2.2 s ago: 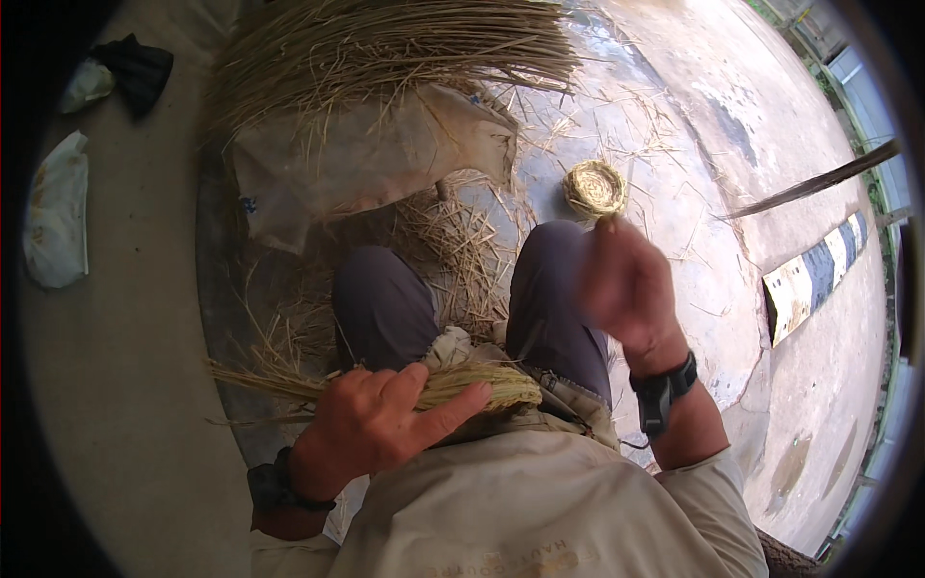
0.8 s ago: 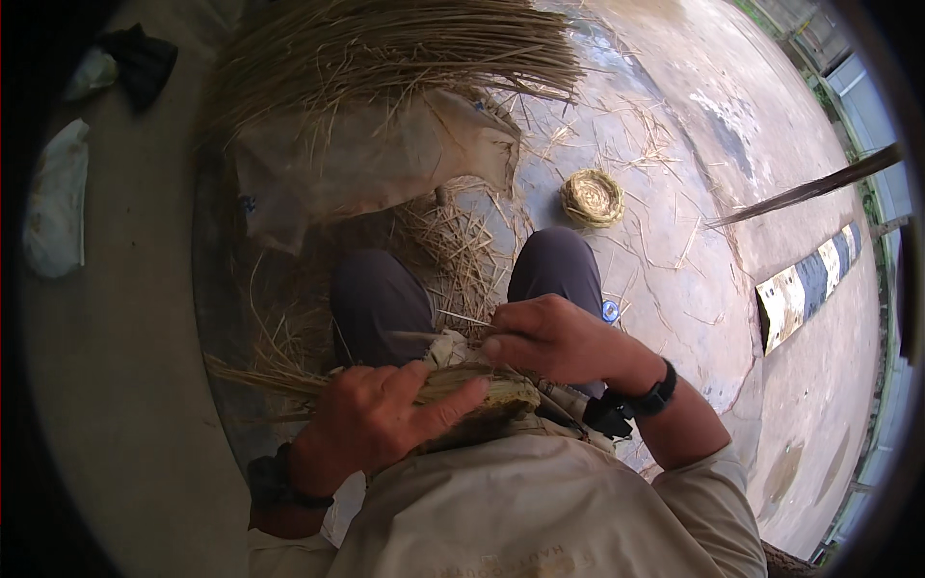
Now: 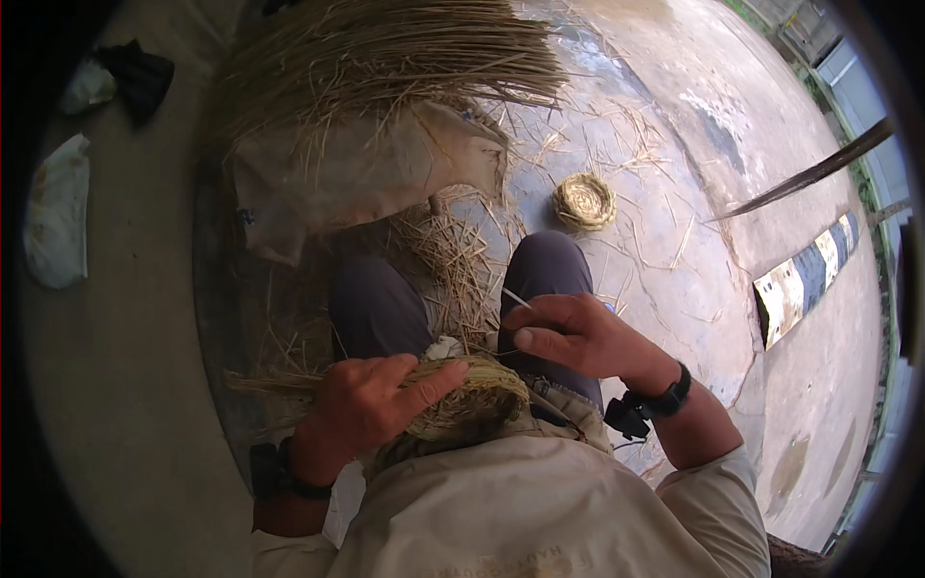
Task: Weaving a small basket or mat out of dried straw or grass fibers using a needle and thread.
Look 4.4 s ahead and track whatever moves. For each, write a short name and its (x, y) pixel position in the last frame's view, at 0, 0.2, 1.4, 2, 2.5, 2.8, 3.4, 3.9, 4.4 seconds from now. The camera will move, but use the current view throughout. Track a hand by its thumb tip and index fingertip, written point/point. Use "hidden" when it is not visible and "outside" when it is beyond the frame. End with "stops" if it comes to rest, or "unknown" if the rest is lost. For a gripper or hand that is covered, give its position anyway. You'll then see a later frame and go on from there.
partly woven straw basket: (465, 400) (466, 404) (455, 395) (460, 384) (466, 381) (464, 355) (477, 344) (479, 334) (482, 332)
long metal needle: (517, 299) (473, 315) (535, 222) (530, 253) (546, 247) (691, 246) (805, 252) (822, 207) (823, 172)
left hand: (419, 388)/(461, 366) (421, 389)/(464, 368) (420, 382)/(439, 352) (425, 361)/(433, 333) (434, 351)/(444, 327) (436, 328)/(441, 302) (429, 328)/(434, 305) (419, 318)/(419, 299) (412, 320)/(409, 300)
right hand: (518, 346)/(509, 336) (485, 351)/(473, 340) (528, 248)/(539, 270) (513, 281)/(518, 304) (534, 278)/(524, 300) (620, 278)/(597, 296) (793, 257)/(781, 253) (805, 202)/(802, 203) (809, 168)/(803, 169)

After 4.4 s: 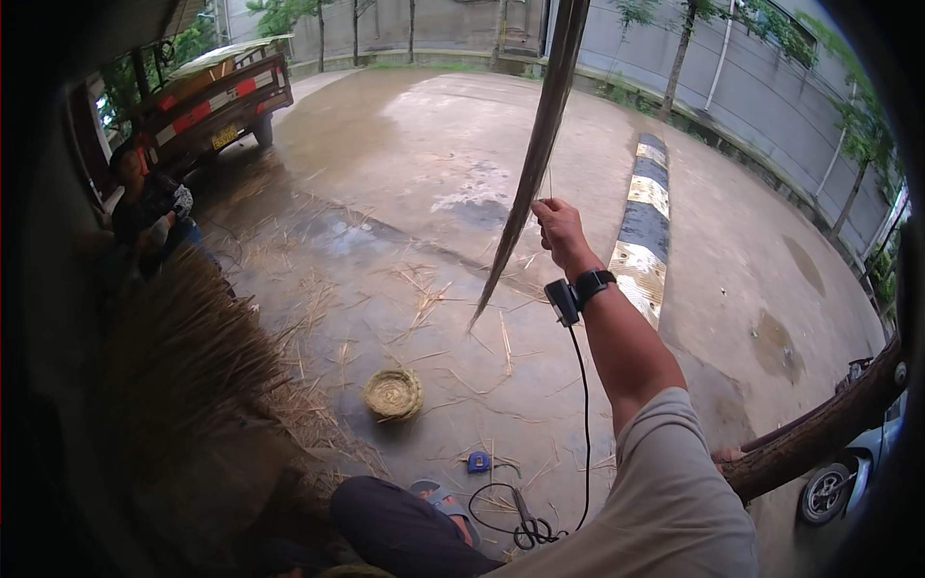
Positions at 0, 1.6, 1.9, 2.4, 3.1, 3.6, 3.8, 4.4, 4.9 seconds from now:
long metal needle: (551, 186) (589, 419) (572, 439) (524, 486) (408, 570) (414, 561) (416, 558) (423, 547) (389, 570)
thin dark thread strand: hidden hidden hidden hidden hidden hidden hidden (364, 567) outside
left hand: outside/(298, 573) outside unknown
right hand: (533, 202)/(531, 206) (583, 429)/(583, 432) (592, 463)/(593, 467) (548, 478)/(560, 477) outside outside outside (408, 568)/(401, 566) (400, 557)/(382, 558)

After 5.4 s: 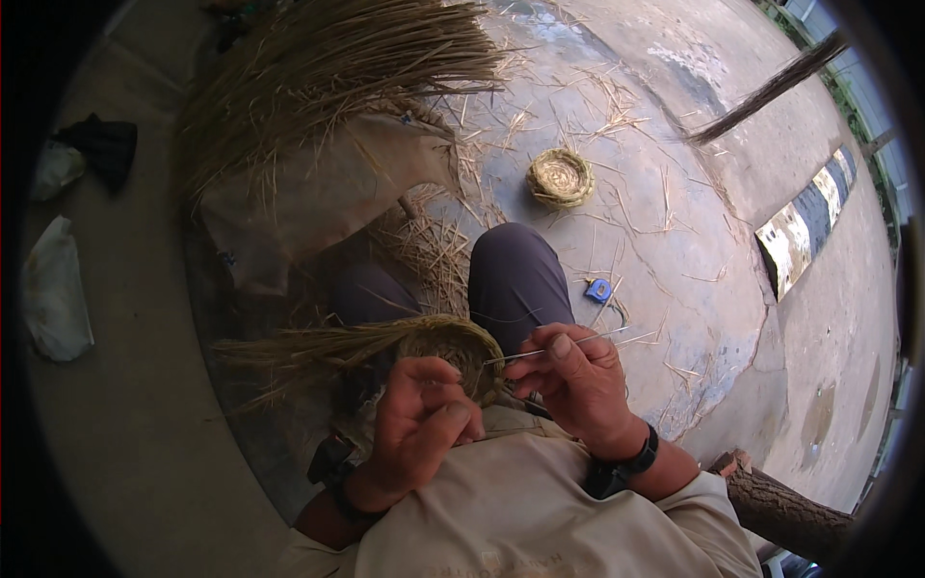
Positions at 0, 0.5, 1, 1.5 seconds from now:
long metal needle: (554, 347) (546, 355) (558, 384) (626, 346)
thin dark thread strand: (476, 379) (478, 378) (489, 393) (507, 379)
left hand: (455, 409)/(450, 368) (457, 405)/(450, 368) (466, 401)/(475, 368) (461, 406)/(468, 402)
right hand: (561, 337)/(528, 335) (558, 348)/(528, 338) (541, 396)/(519, 380) (590, 362)/(569, 357)

